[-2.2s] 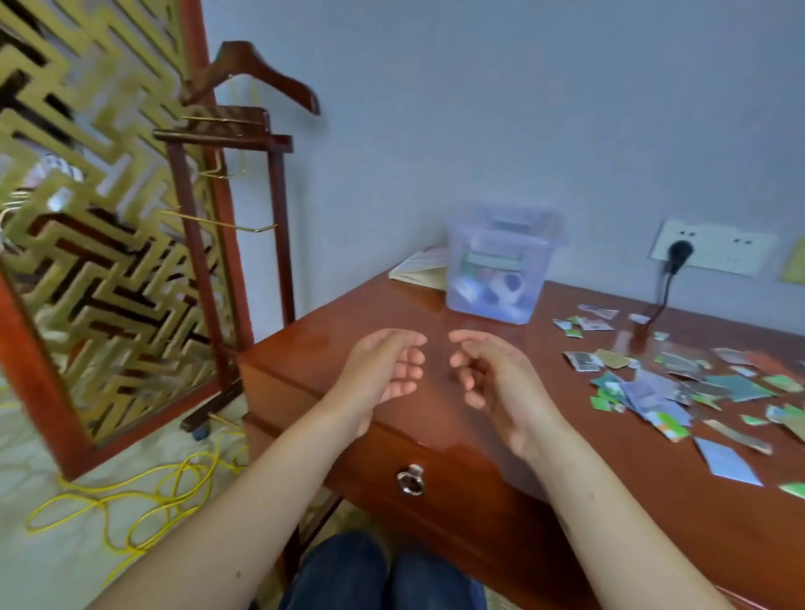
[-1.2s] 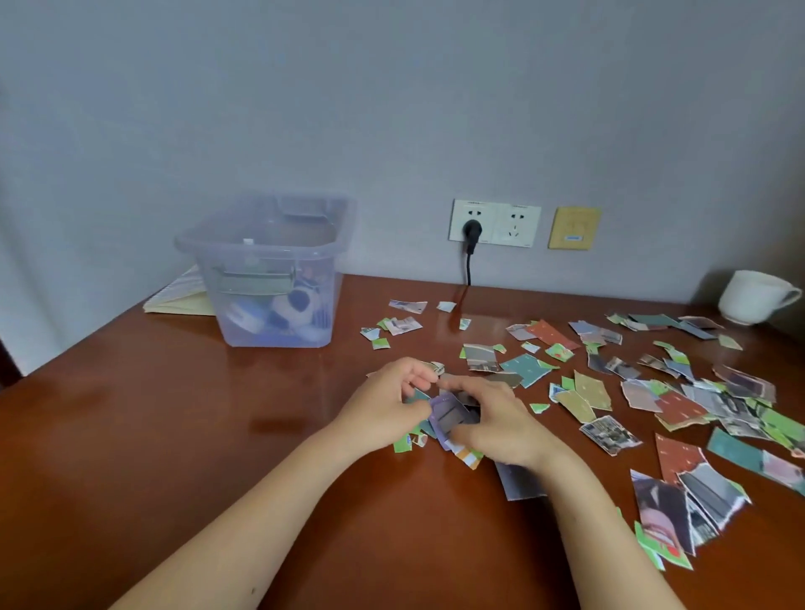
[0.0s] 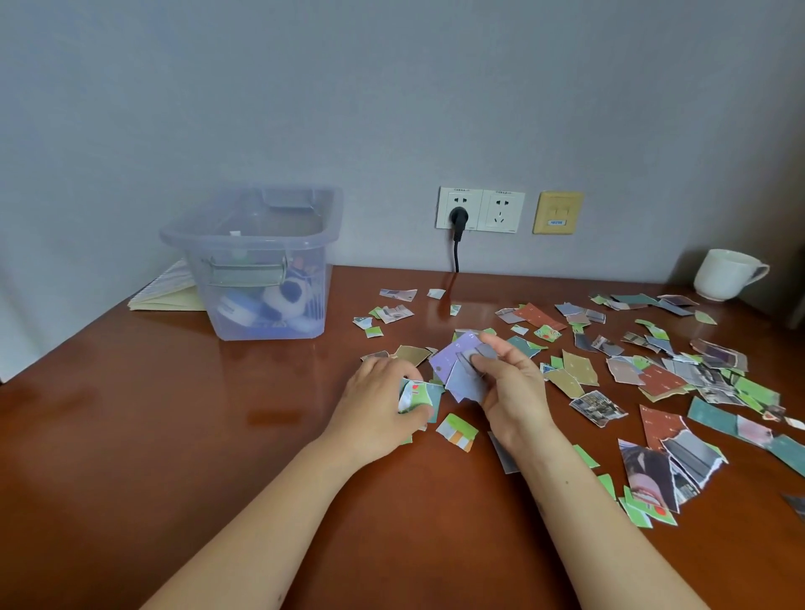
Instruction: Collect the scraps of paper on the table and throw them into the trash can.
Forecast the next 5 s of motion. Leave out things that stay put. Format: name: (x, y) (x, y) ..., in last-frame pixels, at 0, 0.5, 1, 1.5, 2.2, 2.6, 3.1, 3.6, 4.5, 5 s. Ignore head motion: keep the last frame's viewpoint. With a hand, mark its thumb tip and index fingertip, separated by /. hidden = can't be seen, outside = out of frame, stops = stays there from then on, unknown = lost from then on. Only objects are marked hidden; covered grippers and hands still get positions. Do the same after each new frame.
bunch of teal and green paper scraps: (419, 397) (400, 367) (400, 404) (386, 437) (383, 436) (344, 404) (350, 430) (312, 461) (347, 420) (411, 417)
bunch of purple and grey paper scraps: (462, 366) (463, 379) hidden hidden (488, 422) (468, 440) (461, 447) (443, 424) (467, 441) (508, 398)
left hand: (430, 404)/(421, 382) (382, 360)/(394, 356) (414, 364)/(406, 389) (433, 416)/(406, 395) (427, 400)/(409, 409) (376, 354)/(386, 360) (393, 400)/(387, 411) (369, 445)/(359, 436) (385, 359)/(370, 391) (440, 368)/(439, 374)
right hand: (469, 360)/(473, 336) (466, 385)/(450, 345) (442, 376)/(454, 400) (450, 443)/(463, 436) (463, 393)/(452, 389) (436, 411)/(423, 408) (423, 420)/(419, 425) (415, 401)/(423, 396) (418, 414)/(433, 417) (480, 365)/(501, 369)

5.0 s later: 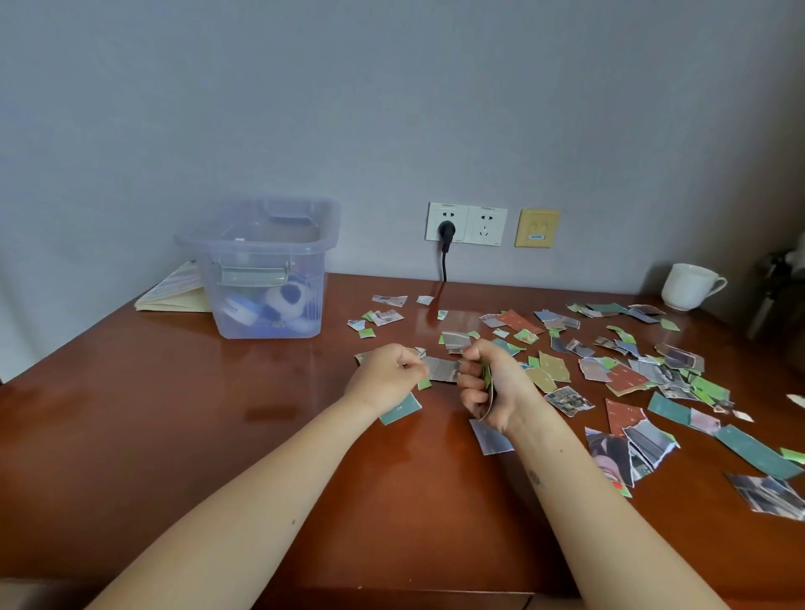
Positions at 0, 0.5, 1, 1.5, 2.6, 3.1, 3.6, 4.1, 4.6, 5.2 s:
bunch of teal and green paper scraps: (400, 406) (402, 409) (393, 394) (352, 396) outside outside outside hidden hidden hidden
bunch of purple and grey paper scraps: (487, 387) (476, 399) (451, 380) (403, 359) outside outside outside outside outside hidden
left hand: (427, 363)/(426, 368) (426, 370)/(414, 383) (399, 343)/(402, 356) (351, 359)/(346, 364) outside outside outside outside outside (92, 408)/(128, 399)
right hand: (462, 360)/(481, 362) (442, 363)/(438, 356) (443, 374)/(444, 373) (391, 340)/(388, 351) outside outside outside outside outside (180, 412)/(158, 403)

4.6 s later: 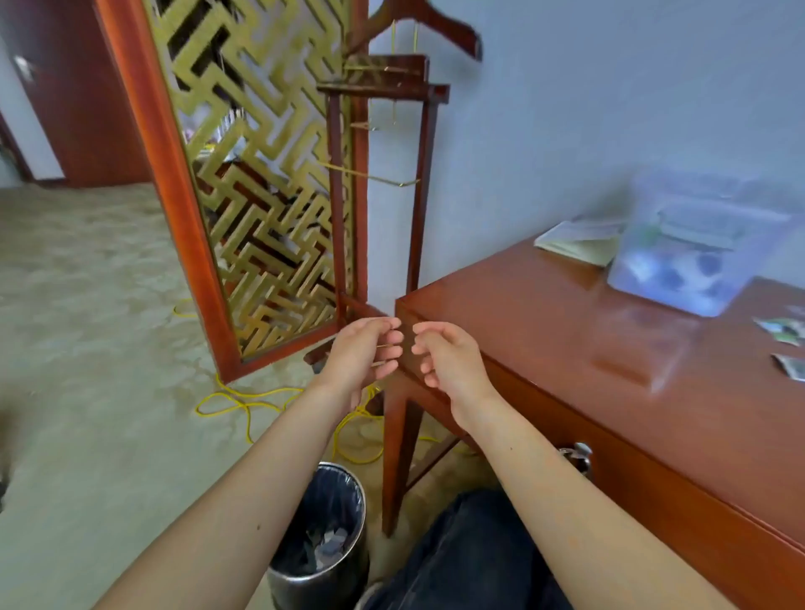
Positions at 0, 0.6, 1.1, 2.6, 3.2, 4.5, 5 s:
bunch of dark printed and green paper scraps: hidden outside outside (795, 351) (798, 335) hidden (774, 336)
left hand: (386, 325)/(402, 322) (610, 281)/(624, 287) (790, 294)/(801, 299) outside outside outside/(804, 317) (791, 344)/(758, 327)
right hand: (423, 342)/(411, 330) (670, 311)/(659, 296) outside outside outside outside outside/(792, 328)

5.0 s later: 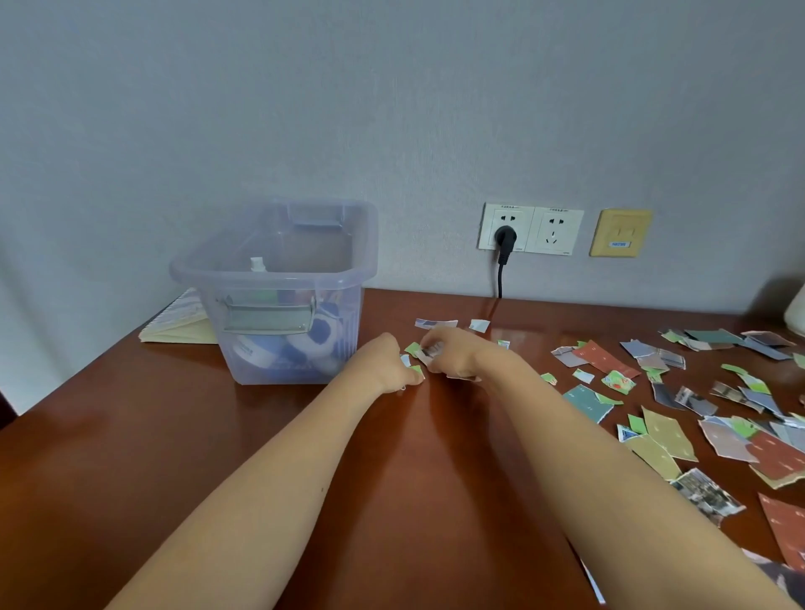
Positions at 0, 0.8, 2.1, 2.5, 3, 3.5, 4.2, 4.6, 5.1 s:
bunch of dark printed and green paper scraps: (410, 367) (411, 366) (391, 353) (398, 357) (414, 351) (419, 347) (403, 382) (242, 488) outside
bunch of tan and grey paper scraps: (450, 372) (452, 371) (438, 368) (444, 372) (444, 371) (453, 369) (444, 390) (317, 472) outside
left hand: (421, 376)/(398, 361) (421, 373)/(407, 363) (394, 351)/(404, 340) (395, 351)/(401, 338) (401, 350)/(411, 344) (423, 347)/(402, 344) (407, 355)/(411, 371) (267, 428)/(266, 451) outside
right hand: (433, 365)/(421, 352) (437, 357)/(448, 362) (426, 357)/(430, 358) (420, 358)/(418, 361) (439, 364)/(428, 361) (448, 343)/(435, 333) (435, 365)/(429, 357) (303, 430)/(288, 418) outside

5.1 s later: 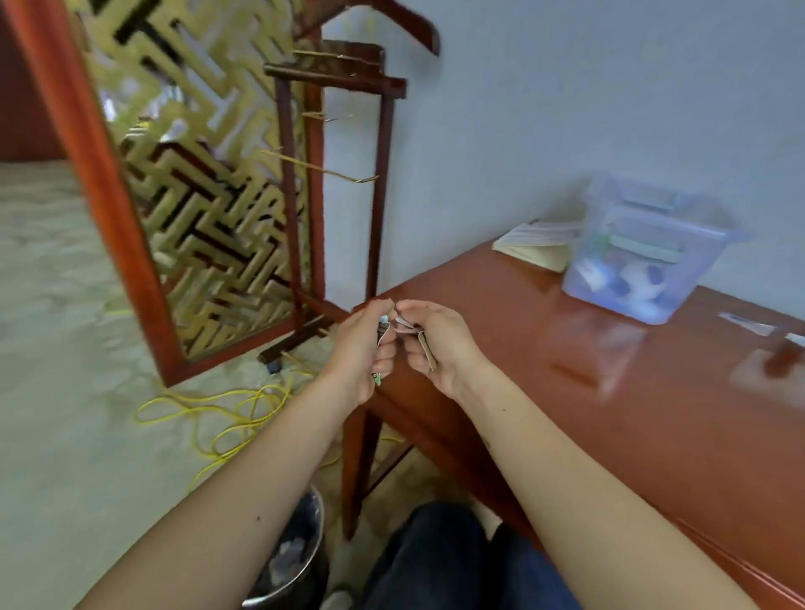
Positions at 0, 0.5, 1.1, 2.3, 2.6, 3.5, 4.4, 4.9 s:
bunch of dark printed and green paper scraps: (381, 333) (244, 425) (256, 503) (269, 570) (269, 570) hidden hidden hidden
bunch of tan and grey paper scraps: (421, 343) (288, 429) (282, 507) (281, 565) (281, 565) hidden hidden hidden
bunch of grey printed paper scraps: (747, 325) (747, 325) (747, 325) (747, 325) (747, 325) (747, 325) (759, 327) (772, 337)
left hand: (392, 306)/(393, 321) (255, 404)/(253, 417) (258, 488)/(266, 497) (298, 391)/(306, 388) (372, 343)/(385, 340) (782, 313)/(796, 317) (771, 327)/(776, 315) (764, 323)/(756, 324)
right hand: (404, 320)/(394, 309) (275, 412)/(268, 411) (270, 492)/(274, 498) (324, 403)/(312, 391) (412, 354)/(397, 341) outside/(793, 330) outside (785, 339)/(793, 341)

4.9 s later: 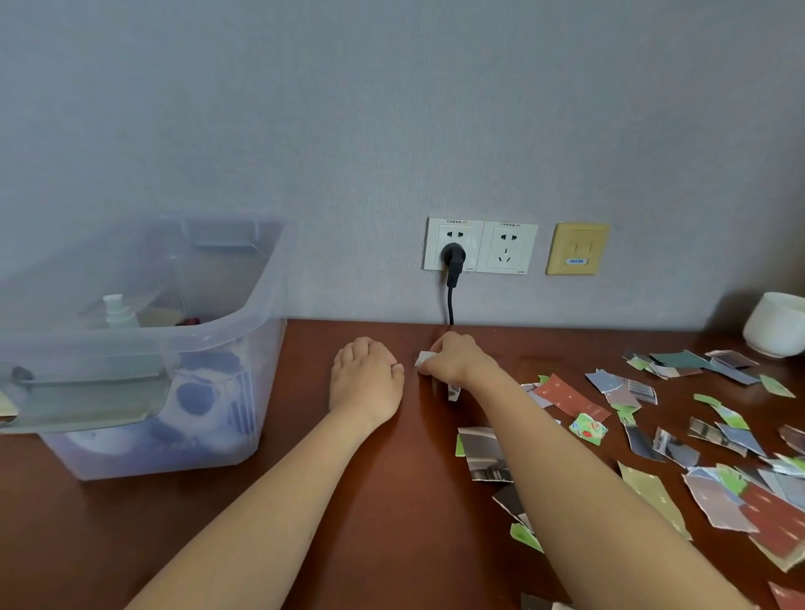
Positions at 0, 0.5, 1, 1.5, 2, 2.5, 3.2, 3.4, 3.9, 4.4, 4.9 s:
bunch of grey printed paper scraps: (404, 375) (417, 385) (430, 396) (433, 397) (454, 417) (479, 440) (485, 450) (487, 453) (491, 461) (468, 435) hidden
bunch of small white and green paper scraps: (425, 360) (433, 355) (445, 372) (458, 389) (485, 395) (548, 451) hidden hidden hidden hidden hidden
left hand: (394, 358)/(391, 358) (407, 359)/(395, 361) (435, 390)/(446, 385) (436, 389)/(451, 376) (439, 394)/(452, 386) (506, 471)/(477, 429) (478, 398)/(475, 420) (498, 452)/(490, 436) (504, 466)/(488, 464) (466, 433)/(483, 417) (470, 389)/(459, 429)
right hand: (419, 364)/(430, 355) (434, 351)/(438, 357) (463, 376)/(467, 391) (447, 396)/(456, 391) (478, 377)/(483, 385) (538, 422)/(543, 426) (502, 433)/(506, 441) (506, 435)/(502, 443) (500, 433)/(496, 430) (510, 419)/(528, 430) (496, 440)/(500, 448)

